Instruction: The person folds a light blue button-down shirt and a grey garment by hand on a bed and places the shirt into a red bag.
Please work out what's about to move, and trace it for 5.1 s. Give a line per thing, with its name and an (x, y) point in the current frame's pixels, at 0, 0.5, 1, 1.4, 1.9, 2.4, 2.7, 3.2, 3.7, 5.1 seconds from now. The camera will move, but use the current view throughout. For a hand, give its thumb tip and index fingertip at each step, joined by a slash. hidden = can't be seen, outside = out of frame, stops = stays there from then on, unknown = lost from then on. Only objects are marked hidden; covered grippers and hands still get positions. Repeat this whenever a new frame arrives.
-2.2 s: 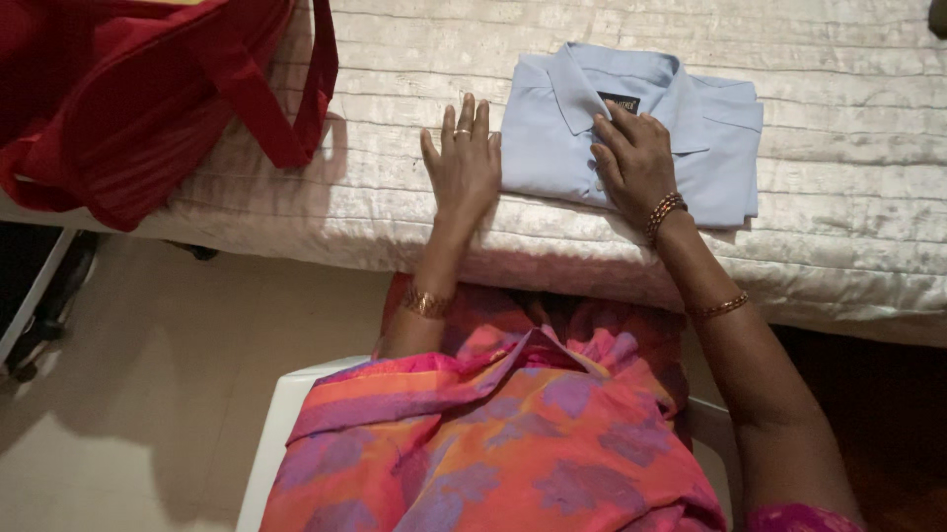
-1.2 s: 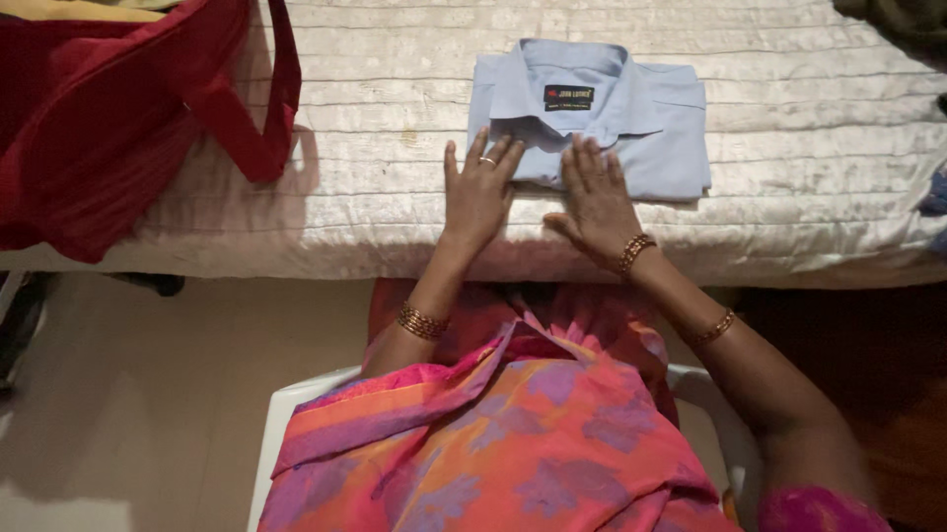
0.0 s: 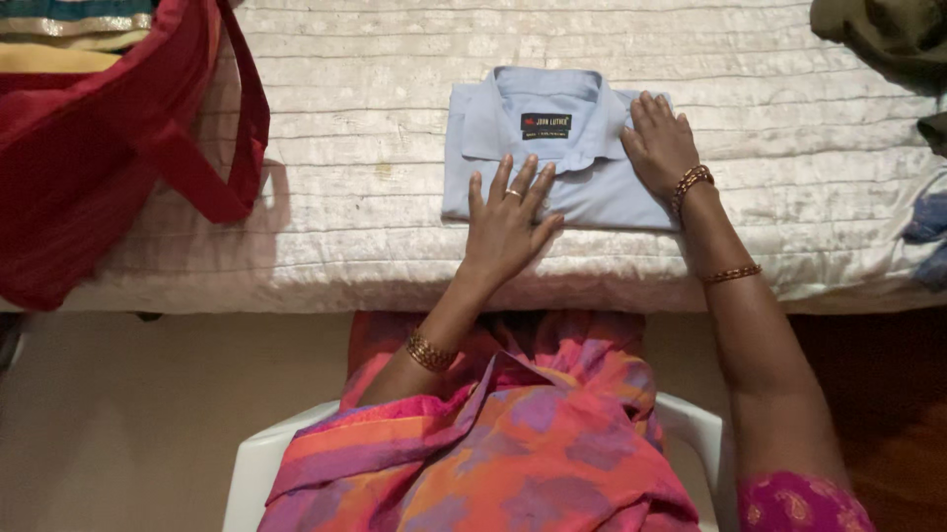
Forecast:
left hand: (561, 218)/(550, 166) (628, 227)/(614, 165) (718, 247)/(730, 193) (763, 431)/(809, 372) (740, 301)/(744, 241) (731, 364)/(753, 315) (689, 292)/(744, 243) (646, 248)/(684, 220) (545, 155)/(531, 124) (535, 165)/(530, 133)
right hand: (626, 135)/(635, 103) (626, 113)/(640, 80) (632, 113)/(648, 82) (633, 111)/(650, 79) (634, 111)/(650, 80) (633, 114)/(653, 84) (630, 112)/(653, 83) (631, 113)/(650, 85) (629, 112)/(641, 82) (657, 157)/(685, 121)

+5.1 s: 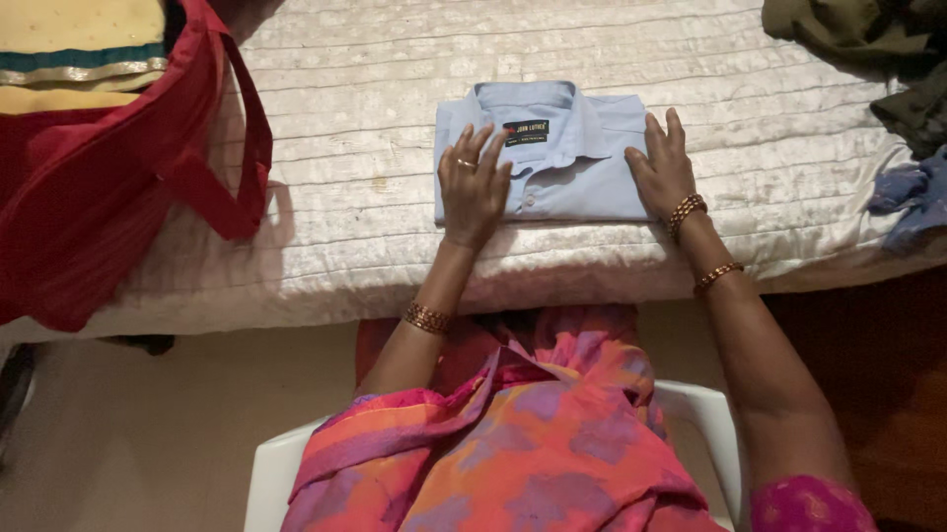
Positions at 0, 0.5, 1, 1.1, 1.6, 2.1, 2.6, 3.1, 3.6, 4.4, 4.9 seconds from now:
light blue button-down shirt: (545, 157) (541, 158) (538, 173) (539, 176) (542, 172) (527, 169) (530, 197) (527, 196) (380, 100) (43, 10) (70, 41)
left hand: (512, 163)/(505, 135) (518, 226)/(546, 187) (513, 219)/(534, 201) (514, 227)/(535, 207) (530, 235)/(538, 203) (520, 230)/(530, 208) (519, 235)/(525, 217) (517, 224)/(524, 211) (108, 151)/(53, 125) (110, 163)/(78, 133) (104, 160)/(78, 136)
right hand: (627, 151)/(650, 115) (620, 160)/(638, 124) (620, 158)/(633, 124) (613, 153)/(625, 117) (539, 120)/(555, 91) (554, 154)/(560, 140) (532, 252)/(535, 195) (566, 228)/(557, 191) (457, 128)/(430, 80) outside outside

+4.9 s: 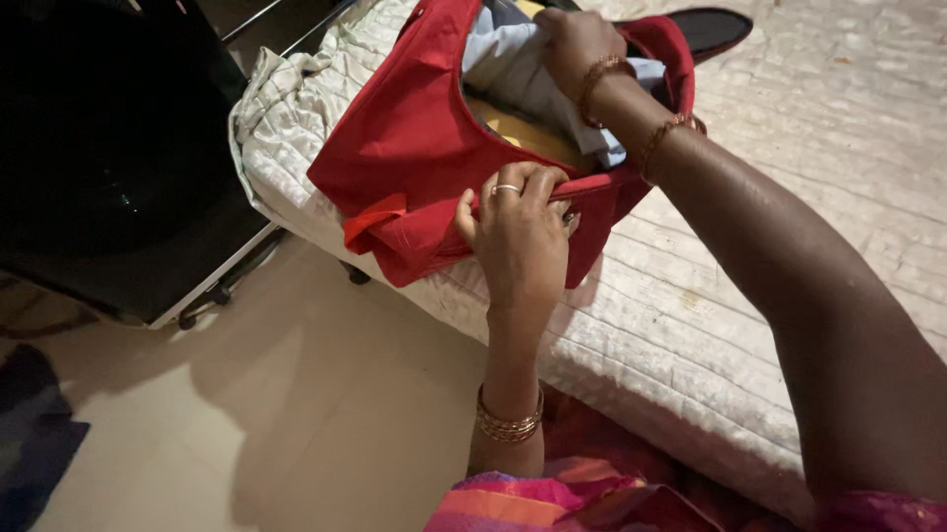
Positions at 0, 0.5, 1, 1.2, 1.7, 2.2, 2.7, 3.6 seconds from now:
light blue button-down shirt: (547, 77) (565, 78) (554, 90) (546, 96) (559, 94) (547, 96) (555, 99) (623, 121)
left hand: (562, 202)/(563, 178) (569, 200)/(567, 173) (576, 202)/(564, 177) (578, 207)/(564, 184) (578, 208)/(568, 187) (573, 208)/(565, 185) (583, 210)/(572, 191) (781, 322)/(781, 291)
right hand: (553, 39)/(538, 13) (515, 135)/(485, 124) (617, 76)/(604, 74) (589, 132)/(584, 126) (477, 87)/(478, 67) (583, 128)/(575, 128) (565, 182)/(561, 191) outside

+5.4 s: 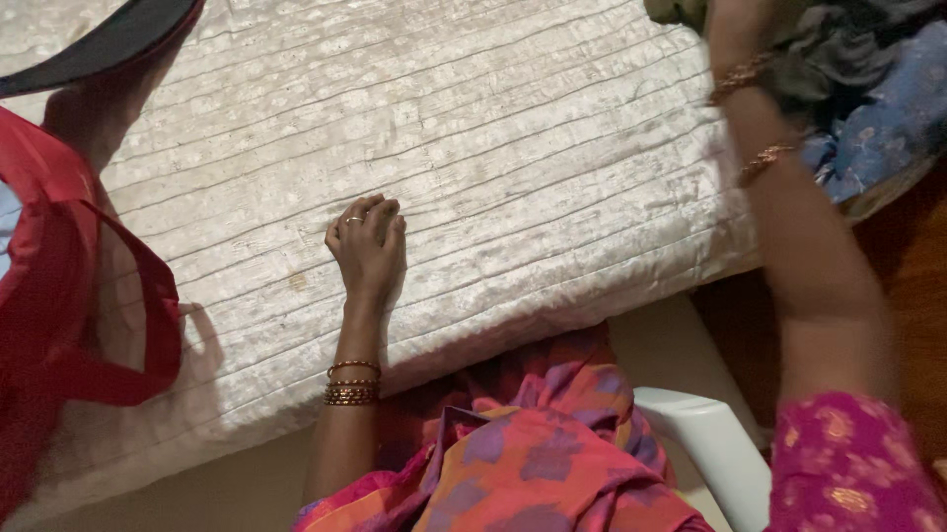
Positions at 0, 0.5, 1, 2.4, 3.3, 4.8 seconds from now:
grey garment: (836, 56) (857, 25) (695, 16) (427, 232) (427, 232) (388, 262)
left hand: (401, 222)/(396, 209) (399, 221)/(395, 210) (409, 225)/(397, 210) (395, 291)/(384, 277) (400, 306)/(389, 290) (462, 350)/(448, 320)

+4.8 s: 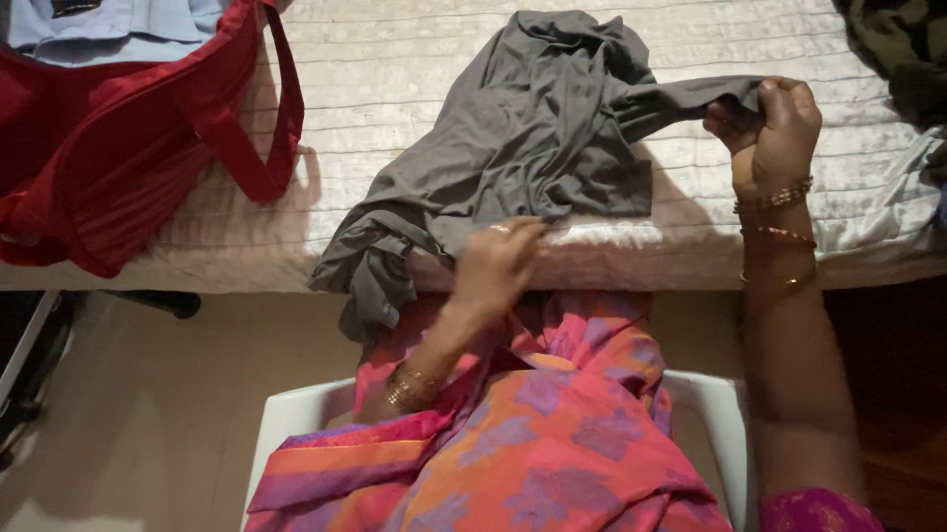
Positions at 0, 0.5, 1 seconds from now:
grey garment: (503, 155) (525, 152) (531, 181)
left hand: (542, 251)/(539, 221) (542, 166)/(543, 157) (370, 127)/(356, 111)
right hand: (773, 84)/(767, 77) (845, 76)/(840, 68) outside/(941, 77)

